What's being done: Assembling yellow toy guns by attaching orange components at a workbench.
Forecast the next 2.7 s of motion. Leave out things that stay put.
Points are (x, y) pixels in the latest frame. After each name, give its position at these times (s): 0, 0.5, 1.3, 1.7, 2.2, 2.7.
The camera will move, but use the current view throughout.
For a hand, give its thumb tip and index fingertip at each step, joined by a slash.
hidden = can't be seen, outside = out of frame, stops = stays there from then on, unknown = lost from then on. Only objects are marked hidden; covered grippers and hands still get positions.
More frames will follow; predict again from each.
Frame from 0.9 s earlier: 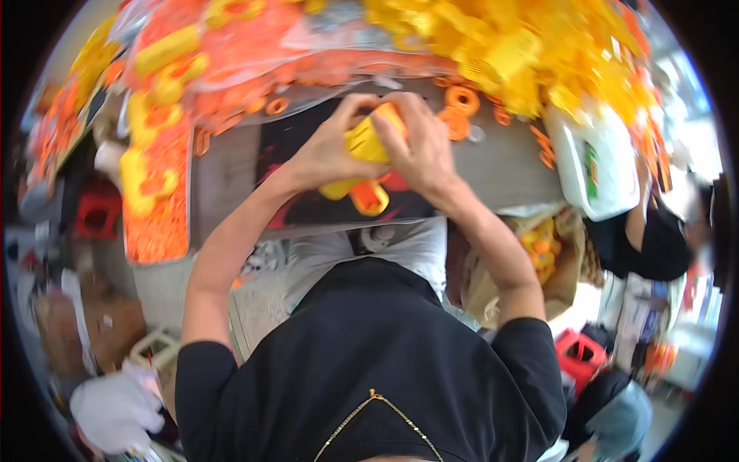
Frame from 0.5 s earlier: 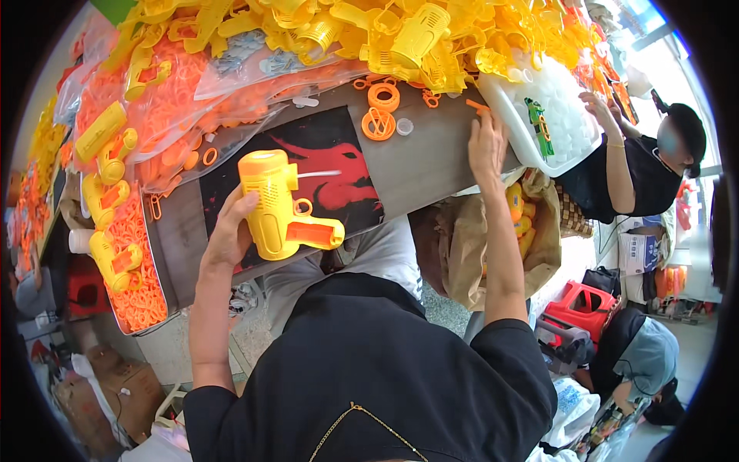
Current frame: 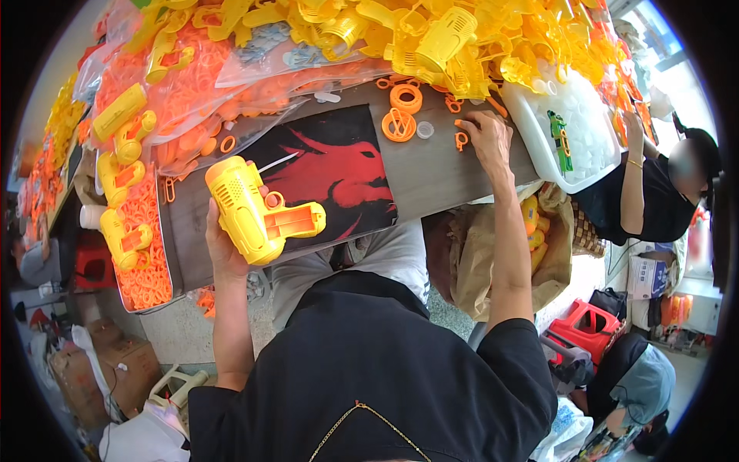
yellow toy gun: (249, 213) (283, 168) (251, 164) (283, 183) (279, 186) (311, 184)
small orange ring trigger: (461, 141) (456, 141) (445, 143) stops
left hand: (210, 194)/(256, 171) (256, 159)/(272, 136) (261, 167)/(237, 149) (290, 199)/(279, 154) (296, 209)/(264, 171) (330, 208)/(309, 158)
right hand: (468, 122)/(474, 117) (405, 140)/(407, 128) (274, 195)/(281, 148) (312, 189)/(314, 153) (450, 101)/(451, 95) (363, 135)/(351, 140)

